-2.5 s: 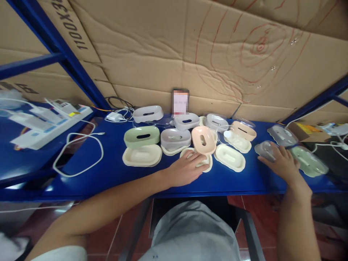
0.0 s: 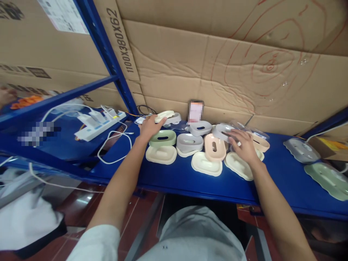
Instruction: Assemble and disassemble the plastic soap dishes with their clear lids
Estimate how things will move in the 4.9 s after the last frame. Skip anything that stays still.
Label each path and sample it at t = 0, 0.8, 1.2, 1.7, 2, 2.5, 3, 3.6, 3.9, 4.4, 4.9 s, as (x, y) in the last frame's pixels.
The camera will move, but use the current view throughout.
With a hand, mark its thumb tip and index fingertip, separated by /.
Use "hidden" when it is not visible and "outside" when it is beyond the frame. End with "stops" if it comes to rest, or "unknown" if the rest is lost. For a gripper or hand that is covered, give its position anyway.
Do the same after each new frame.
green slotted soap dish insert: (328, 181) (303, 172) (294, 170) (210, 142) (198, 133) (190, 126) (209, 118) (220, 123) stops
clear soap dish lid: (329, 178) (304, 170) (296, 168) (212, 140) (208, 130) (217, 132) (223, 135) (250, 151) stops
cream soap dish base: hidden hidden hidden hidden hidden (190, 134) (198, 136) (195, 133) stops
grey slotted soap dish insert: (302, 151) (302, 151) (302, 151) (302, 151) (302, 151) (302, 151) (302, 151) (302, 151) (299, 149) (281, 143) (275, 145)
clear soap dish lid: (302, 149) (302, 149) (302, 149) (302, 149) (302, 149) (302, 149) (302, 149) (302, 149) (299, 147) (282, 141) (287, 142)
left hand: (165, 118)/(159, 117) (198, 139)/(198, 137) (199, 142)/(200, 141) (210, 160)/(202, 122) (200, 146)/(194, 117) (191, 134)/(184, 113) (194, 142)/(193, 123) (189, 139)/(186, 138) (189, 140)/(192, 137) (190, 141)/(191, 140) (190, 142)/(191, 141)
right hand: (231, 138)/(228, 134) (286, 170)/(295, 160) (291, 174)/(304, 163) (216, 154)/(220, 132) (211, 141)/(211, 123) (209, 137)/(210, 120) (210, 127)/(206, 122) (259, 128)/(257, 123) (278, 138)/(288, 139) (279, 142)/(291, 144) (287, 136)/(287, 135)

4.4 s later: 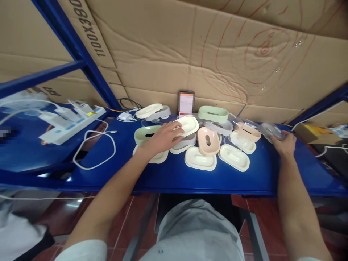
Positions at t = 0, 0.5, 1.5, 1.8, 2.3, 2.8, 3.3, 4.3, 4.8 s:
grey slotted soap dish insert: (271, 132) (266, 134) (266, 134) (265, 133) (264, 131) (269, 127) (264, 129) stops
clear soap dish lid: (273, 130) (279, 131) (279, 134) stops
pink slotted soap dish insert: (208, 141) (208, 141) (208, 141) (208, 141) (208, 141) (208, 141) (208, 141) (202, 167) (195, 168)
cream soap dish base: (201, 159) (201, 159) (201, 159) (201, 159) (201, 159) (201, 159) (201, 159) (199, 177) (195, 179)
left hand: (181, 136)/(183, 135) (182, 137)/(183, 135) (182, 137)/(183, 135) (182, 137)/(183, 135) (182, 137)/(184, 135) (183, 143)/(180, 136) (192, 163)/(195, 151) (192, 180)/(196, 172) (193, 184)/(193, 170)
right hand: (270, 131)/(280, 132) (278, 125)/(277, 124) (276, 135)/(282, 134) (265, 133)/(266, 132) (274, 129)/(272, 129) (267, 131)/(266, 129) (251, 150)/(246, 143) (209, 188)/(205, 176) (210, 181)/(199, 175)

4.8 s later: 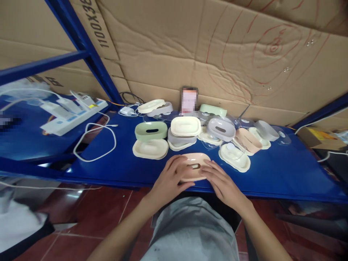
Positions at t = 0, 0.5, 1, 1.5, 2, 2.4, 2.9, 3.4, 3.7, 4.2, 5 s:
grey slotted soap dish insert: (221, 129) (221, 129) (221, 129) (221, 129) (221, 129) (221, 129) (221, 129) (221, 129) (221, 129) (228, 134) (195, 164)
clear soap dish lid: (234, 155) (234, 155) (233, 153) (201, 162) (195, 166) (195, 166) (213, 172) (278, 165) stops
pink slotted soap dish insert: (195, 166) (194, 163) (197, 167) (199, 167) (194, 169) (195, 169) (211, 175) (277, 167) stops
cream soap dish base: (151, 149) (151, 149) (151, 149) (151, 149) (151, 149) (151, 149) (151, 149) (164, 163) (193, 170) (192, 167) (193, 173)
cream soap dish base: (235, 158) (235, 158) (235, 158) (235, 158) (235, 158) (235, 158) (235, 158) (235, 158) (232, 157) (225, 162) (225, 162)
left hand: (192, 182)/(193, 168) (192, 177)/(192, 168) (192, 182)/(198, 172) (192, 181)/(196, 163) (193, 183)/(191, 165) (192, 181)/(191, 168) (181, 177)/(184, 162) (161, 179)/(167, 176) (182, 184)/(190, 184) (180, 179)/(188, 177) (185, 178)/(190, 164)
right hand: (210, 180)/(198, 174) (205, 176)/(197, 165) (230, 161)/(230, 155) (224, 162)/(223, 149) (203, 181)/(198, 165) (204, 181)/(197, 167) (222, 190)/(219, 178) (275, 175)/(285, 165) (232, 176)/(227, 169) (229, 145)/(228, 138) (201, 179)/(194, 173)

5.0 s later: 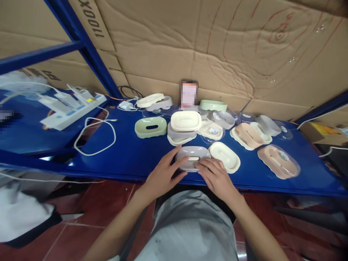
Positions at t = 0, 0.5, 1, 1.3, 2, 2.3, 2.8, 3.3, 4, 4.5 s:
grey slotted soap dish insert: (194, 158) (193, 160) (191, 160) (192, 161) (312, 152) (304, 160) (307, 161) stops
clear soap dish lid: (225, 119) (225, 122) (191, 158) (192, 159) (313, 149) (305, 157) (309, 158) stops
cream soap dish base: (186, 121) (186, 121) (186, 121) (186, 121) (186, 121) (186, 121) (186, 121) (186, 121) (186, 119) (205, 121)
cream soap dish base: (225, 157) (225, 157) (225, 157) (225, 157) (225, 157) (225, 157) (227, 156) (196, 165) (192, 161) (190, 160)
clear soap dish lid: (212, 132) (212, 132) (212, 132) (212, 132) (212, 132) (212, 132) (212, 132) (212, 131) (224, 137) (231, 142)
left hand: (185, 172)/(189, 159) (184, 172)/(188, 164) (183, 172)/(184, 153) (183, 173)/(185, 157) (184, 172)/(187, 161) (184, 171)/(187, 163) (185, 171)/(187, 162) (186, 176)/(183, 171) stops
right hand: (200, 174)/(193, 167) (217, 130)/(219, 120) (202, 173)/(191, 164) (197, 177)/(190, 164) (298, 157)/(326, 148) (299, 162)/(310, 153) (235, 169)/(234, 158) (217, 146)/(214, 135) (197, 127)/(195, 125) (195, 136)/(192, 131)

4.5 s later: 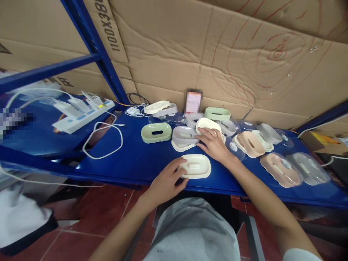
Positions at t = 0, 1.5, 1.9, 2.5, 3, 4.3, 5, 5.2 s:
cream soap dish base: (209, 128) (209, 140) (209, 140) (209, 139) (200, 162) (203, 153) (203, 153) (201, 156)
grey slotted soap dish insert: (185, 137) (197, 170) (195, 168) (148, 155) (164, 151) (167, 152) (165, 153) (150, 154)
clear soap dish lid: (234, 149) (199, 168) (195, 165) (148, 152) (164, 147) (167, 149) (165, 150) (150, 151)
cream soap dish base: (215, 136) (215, 136) (215, 136) (219, 137) (220, 158) (219, 163) stops
left hand: (185, 177)/(187, 176) (187, 181)/(188, 159) (188, 182)/(190, 161) (144, 169)/(137, 151) (173, 166)/(173, 156) (166, 162)/(171, 151) (165, 161)/(163, 146) (150, 161)/(149, 146)
right hand: (199, 143)/(196, 137) (212, 187)/(205, 173) (205, 183)/(197, 169) (216, 155)/(211, 144) (204, 176)/(198, 171) (181, 158)/(173, 146) (179, 157)/(171, 146) (187, 162)/(185, 151)

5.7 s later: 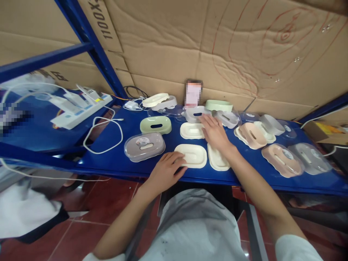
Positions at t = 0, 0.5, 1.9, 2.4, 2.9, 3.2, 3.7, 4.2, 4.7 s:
grey slotted soap dish insert: (197, 114) (191, 153) (193, 155) (193, 155) (194, 158) (193, 158) (197, 165) (260, 155) (339, 198)
clear soap dish lid: hidden (187, 116) (194, 118) (207, 122) (194, 156) (194, 156) (199, 162) (264, 152) (341, 196)
left hand: (185, 166)/(187, 164) (183, 165)/(186, 151) (184, 167)/(189, 161) (184, 166)/(190, 161) (184, 168)/(186, 149) (186, 169)/(186, 150) (187, 174)/(188, 156) (193, 175)/(196, 155) (193, 173)/(196, 166)
right hand: (204, 128)/(197, 120) (195, 165)/(189, 160) (196, 125)/(196, 118) (209, 124)/(207, 120) (204, 172)/(197, 158) (201, 172)/(195, 158) (204, 182)/(205, 162) (257, 174)/(281, 162) (323, 197)/outside

